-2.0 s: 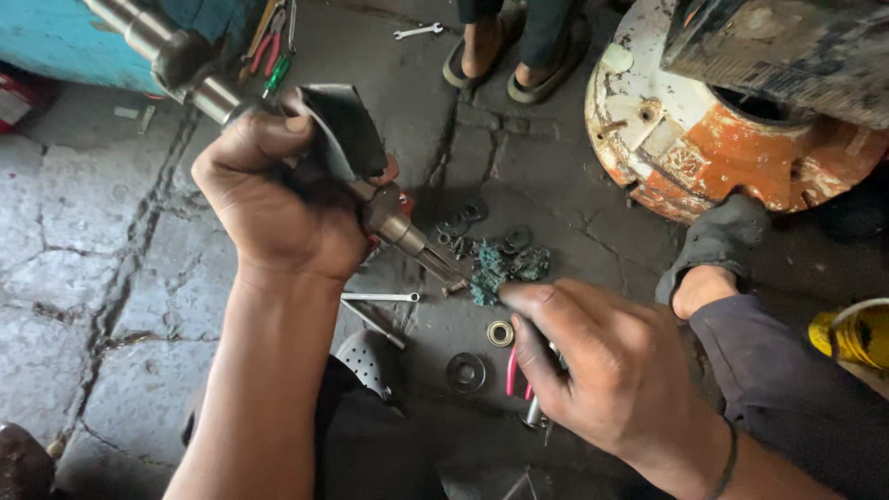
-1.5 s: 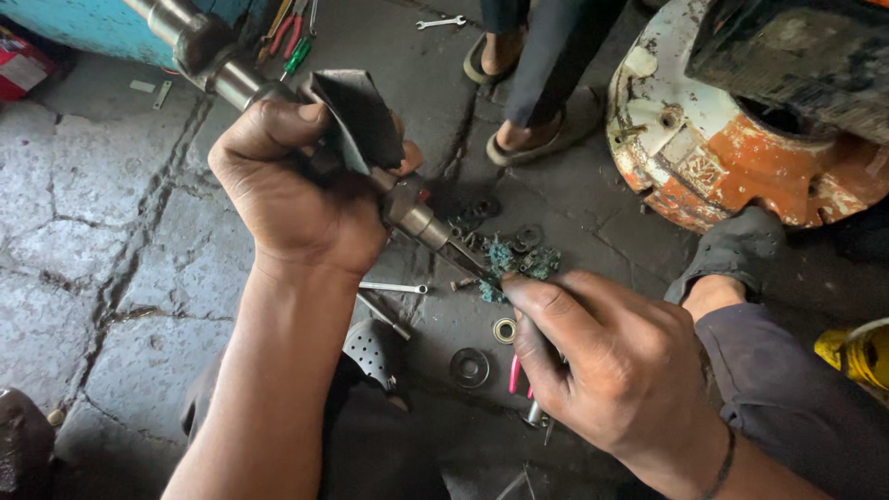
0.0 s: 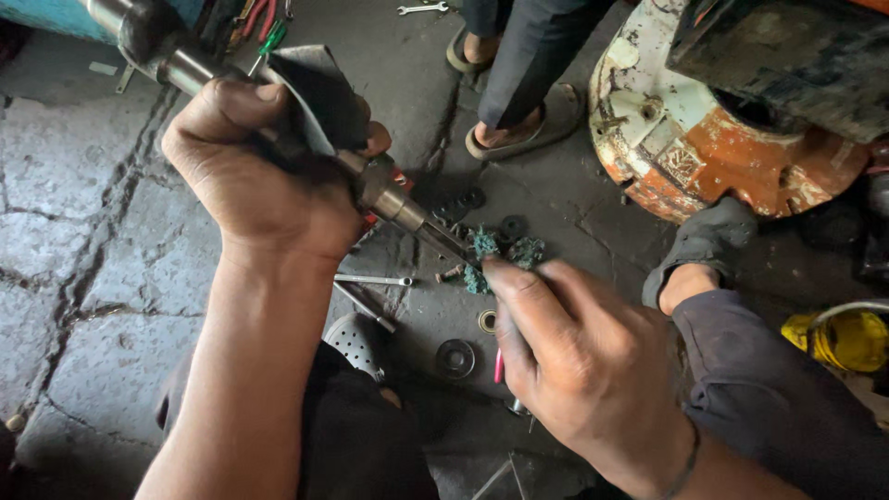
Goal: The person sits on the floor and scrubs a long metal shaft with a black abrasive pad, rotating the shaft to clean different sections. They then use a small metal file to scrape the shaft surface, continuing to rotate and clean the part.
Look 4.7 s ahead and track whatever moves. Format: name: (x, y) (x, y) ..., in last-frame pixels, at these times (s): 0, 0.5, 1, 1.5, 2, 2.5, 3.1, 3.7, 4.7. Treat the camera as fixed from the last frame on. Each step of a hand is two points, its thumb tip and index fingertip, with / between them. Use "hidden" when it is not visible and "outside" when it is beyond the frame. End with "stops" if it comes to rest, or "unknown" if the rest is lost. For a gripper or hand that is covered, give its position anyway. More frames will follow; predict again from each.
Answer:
steel crankshaft: (278, 135) (268, 128) (270, 125) (279, 120) (287, 126) (284, 123) (296, 128) (302, 136) (294, 129)
black abrasive pad: (320, 97) (292, 94) (307, 90) (322, 79) (330, 93) (330, 88) (348, 94) (354, 100) (307, 105)
flat black file blade with white lettering: (479, 261) (534, 287) (521, 283) (518, 263) (516, 265) (521, 273) (511, 274) (512, 289) (567, 318)
left hand: (259, 91)/(296, 80) (233, 93)/(271, 94) (246, 93)/(279, 80) (254, 77)/(295, 55) (266, 88)/(306, 73) (262, 83)/(299, 68) (279, 94)/(302, 88) (284, 98)/(302, 99) (253, 95)/(282, 128)
right hand: (507, 298)/(496, 259) (543, 310)/(547, 283) (532, 304)/(540, 276) (526, 290)/(533, 263) (527, 291)/(532, 261) (525, 293)/(533, 265) (524, 300)/(530, 273) (522, 301)/(525, 274) (547, 325)/(537, 285)

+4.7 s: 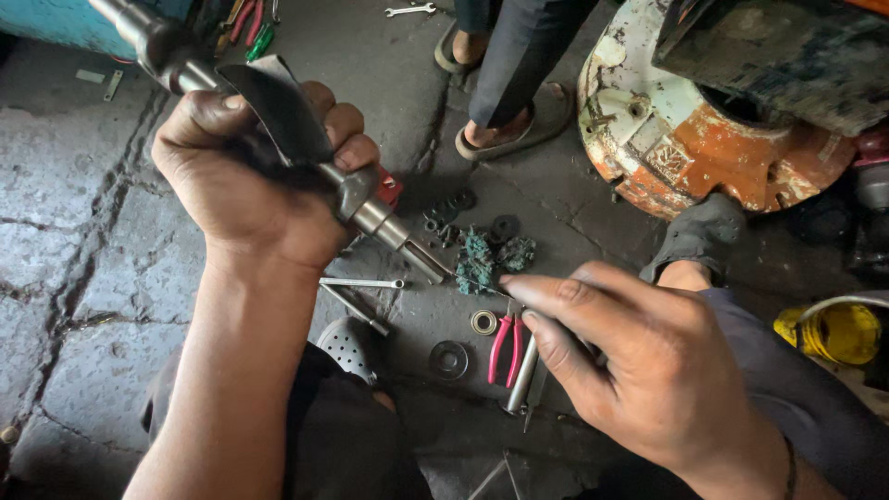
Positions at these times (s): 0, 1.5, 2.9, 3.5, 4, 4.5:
steel crankshaft: (269, 133) (286, 142) (314, 140) (259, 136) (256, 134) (266, 139)
black abrasive pad: (282, 108) (307, 117) (355, 126) (273, 114) (292, 104) (320, 107)
flat black file blade with white lettering: (549, 317) (542, 316) (535, 297) (533, 286) (506, 293) (495, 263)
left hand: (225, 99)/(257, 132) (253, 110)/(295, 110) (288, 111)/(334, 98) (216, 104)/(260, 116) (224, 100)/(261, 84) (245, 102)/(260, 108)
right hand: (530, 324)/(518, 285) (508, 320)/(503, 292) (499, 297)/(501, 272) (538, 308)/(545, 282) (512, 309)/(516, 281) (506, 295)/(511, 266)

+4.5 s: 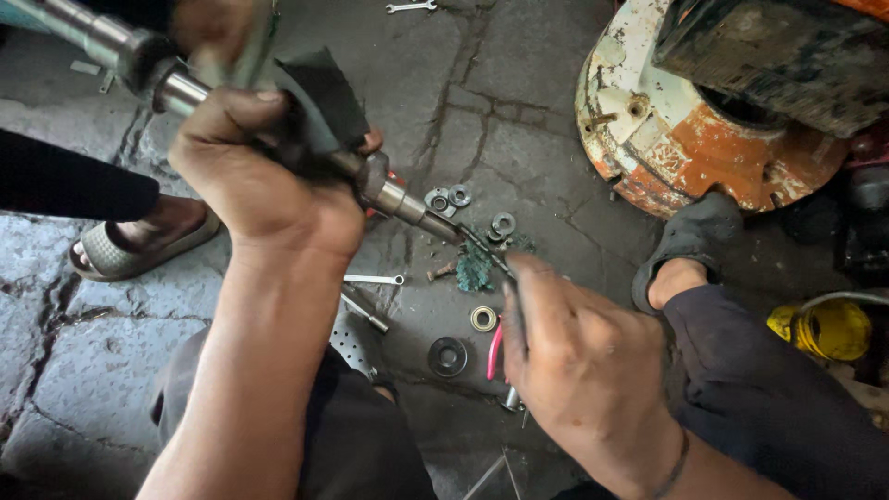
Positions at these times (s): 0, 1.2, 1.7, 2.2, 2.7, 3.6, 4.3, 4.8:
steel crankshaft: (267, 133) (249, 134) (229, 136) (237, 135) (256, 132) (266, 136) (273, 131) (301, 149)
black abrasive pad: (322, 101) (299, 92) (281, 91) (289, 97) (305, 93) (324, 104) (314, 103) (359, 117)
flat black file blade with white lettering: (497, 261) (473, 242) (464, 243) (458, 242) (456, 237) (451, 246) (493, 280) (494, 274)
left hand: (246, 95)/(261, 101) (227, 87)/(242, 92) (209, 88)/(228, 91) (211, 84)/(235, 87) (227, 93)/(254, 91) (246, 98)/(266, 94) (242, 94)/(279, 91) (297, 105)/(309, 107)
right hand: (508, 293)/(514, 264) (512, 305)/(490, 230) (509, 308)/(480, 228) (508, 304)/(479, 235) (513, 303)/(478, 235) (511, 302)/(475, 228) (512, 300)/(476, 243) (505, 304)/(483, 238)

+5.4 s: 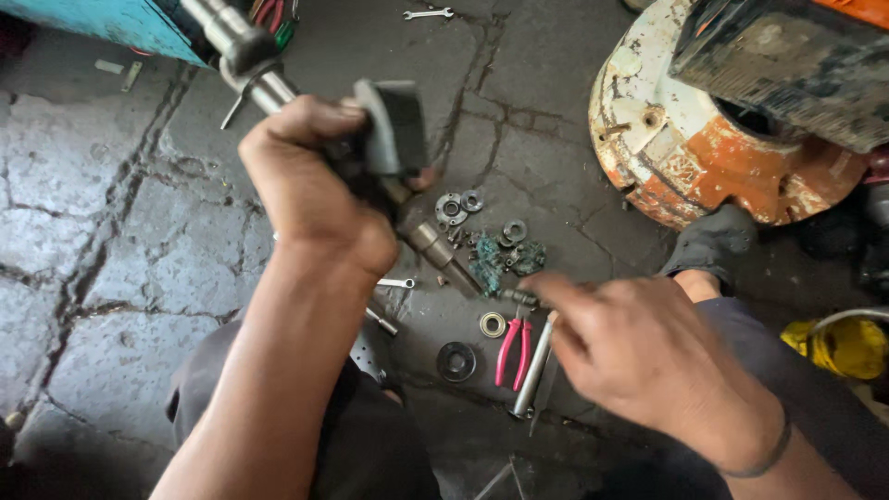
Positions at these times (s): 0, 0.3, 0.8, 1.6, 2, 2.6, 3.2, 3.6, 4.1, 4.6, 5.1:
steel crankshaft: (333, 150) (323, 154) (324, 151) (304, 138) (340, 142) (397, 172) (347, 163) (338, 141) (333, 147) (328, 143) (323, 141)
black abrasive pad: (393, 128) (361, 139) (379, 132) (349, 131) (396, 130) (459, 151) (416, 154) (405, 143) (376, 138) (372, 135) (360, 129)
flat black file blade with white lettering: (528, 300) (550, 289) (526, 323) (535, 311) (544, 312) (542, 273) (551, 317) (539, 324) (548, 336) (543, 320) (510, 311)
left hand: (333, 114)/(349, 114) (307, 119)/(333, 124) (318, 120)/(348, 119) (292, 108)/(335, 103) (340, 112)/(355, 105) (423, 132)/(432, 134) (376, 137)/(382, 140) (349, 119)/(363, 119) (324, 123)/(338, 125) (315, 118)/(339, 121) (303, 117)/(330, 118)
right hand: (546, 316)/(528, 279) (549, 301)/(549, 271) (519, 323)/(501, 278) (527, 317)/(501, 272) (543, 326)/(523, 275) (539, 279)/(531, 256) (548, 337)/(529, 300) (517, 332)/(492, 287) (551, 359)/(520, 328) (540, 334)/(527, 313) (531, 350)/(525, 300)

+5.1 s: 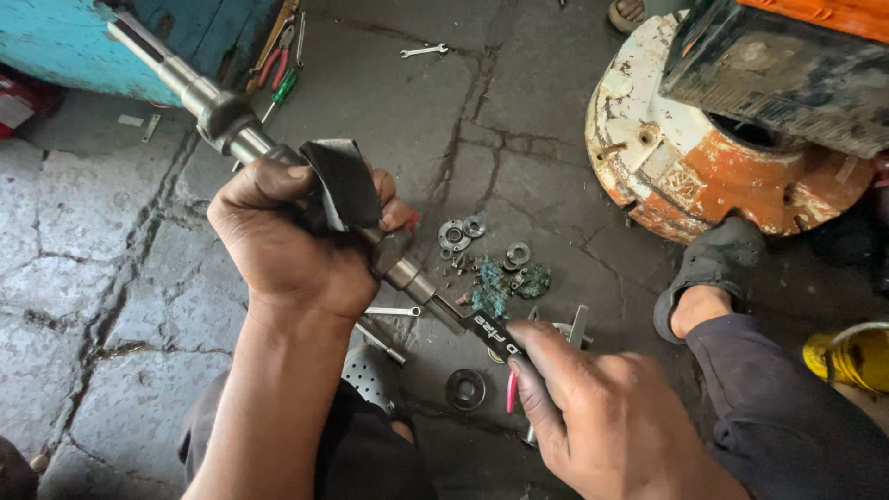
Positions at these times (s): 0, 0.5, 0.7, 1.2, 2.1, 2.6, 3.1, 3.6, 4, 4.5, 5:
black abrasive pad: (343, 182) (319, 176) (319, 176) (327, 179) (329, 172) (343, 176) (337, 177) (329, 173) (334, 178) (332, 181) (344, 179)
flat black file blade with white lettering: (506, 344) (541, 332) (526, 355) (517, 355) (515, 343) (526, 343) (524, 347) (520, 346) (513, 346) (523, 348) (532, 353)
left hand: (288, 176)/(315, 174) (267, 170)/(302, 170) (263, 170)/(303, 168) (272, 176)/(315, 163) (274, 167)/(313, 155) (288, 171)/(319, 162) (278, 166)/(315, 158) (271, 169)/(311, 158) (277, 168)/(313, 162) (276, 175)/(316, 164) (285, 173)/(312, 170)
right hand: (528, 384)/(520, 333) (532, 365)/(537, 306) (533, 384)/(524, 303) (523, 381)/(501, 303) (528, 371)/(507, 304) (520, 366)/(500, 297) (522, 373)/(500, 300) (522, 370)/(501, 293) (513, 362)/(492, 288) (515, 368)/(489, 297) (521, 370)/(491, 297)

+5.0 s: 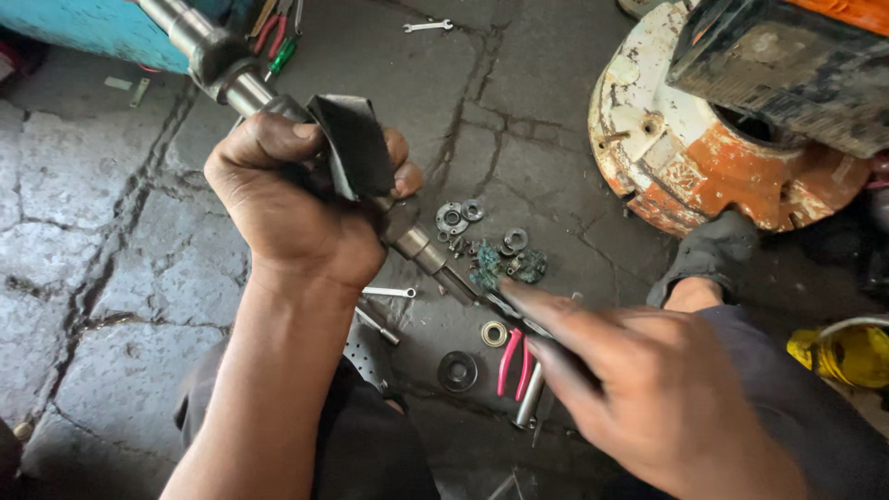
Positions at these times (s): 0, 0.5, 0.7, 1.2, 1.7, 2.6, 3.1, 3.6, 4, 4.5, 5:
steel crankshaft: (311, 156) (284, 144) (292, 150) (295, 158) (294, 163) (300, 158) (311, 163) (311, 164) (318, 162) (314, 164) (308, 167)
black abrasive pad: (353, 146) (287, 140) (299, 146) (313, 145) (314, 151) (320, 145) (334, 151) (336, 155) (342, 154) (341, 156) (356, 157)
flat black file blade with white lettering: (539, 333) (569, 321) (574, 321) (609, 340) (600, 336) (617, 337) (582, 347) (611, 305) (612, 305) (574, 292) (515, 310)
left hand: (291, 135)/(320, 135) (239, 122)/(281, 134) (242, 126)/(286, 133) (255, 130)/(291, 153) (256, 135)/(298, 152) (262, 135)/(305, 140) (280, 137)/(315, 140) (280, 141)/(312, 149) (288, 144)/(319, 142) (286, 142)/(334, 132) (297, 144)/(321, 141)
right hand: (526, 350)/(499, 276) (579, 356)/(565, 311) (571, 350)/(566, 319) (601, 315)/(579, 321) (593, 293)/(593, 332) (635, 249)/(577, 328) (590, 300)/(555, 355) (567, 309)/(568, 344) (564, 311)/(539, 319) (559, 297)/(547, 274) (496, 320)/(506, 282)

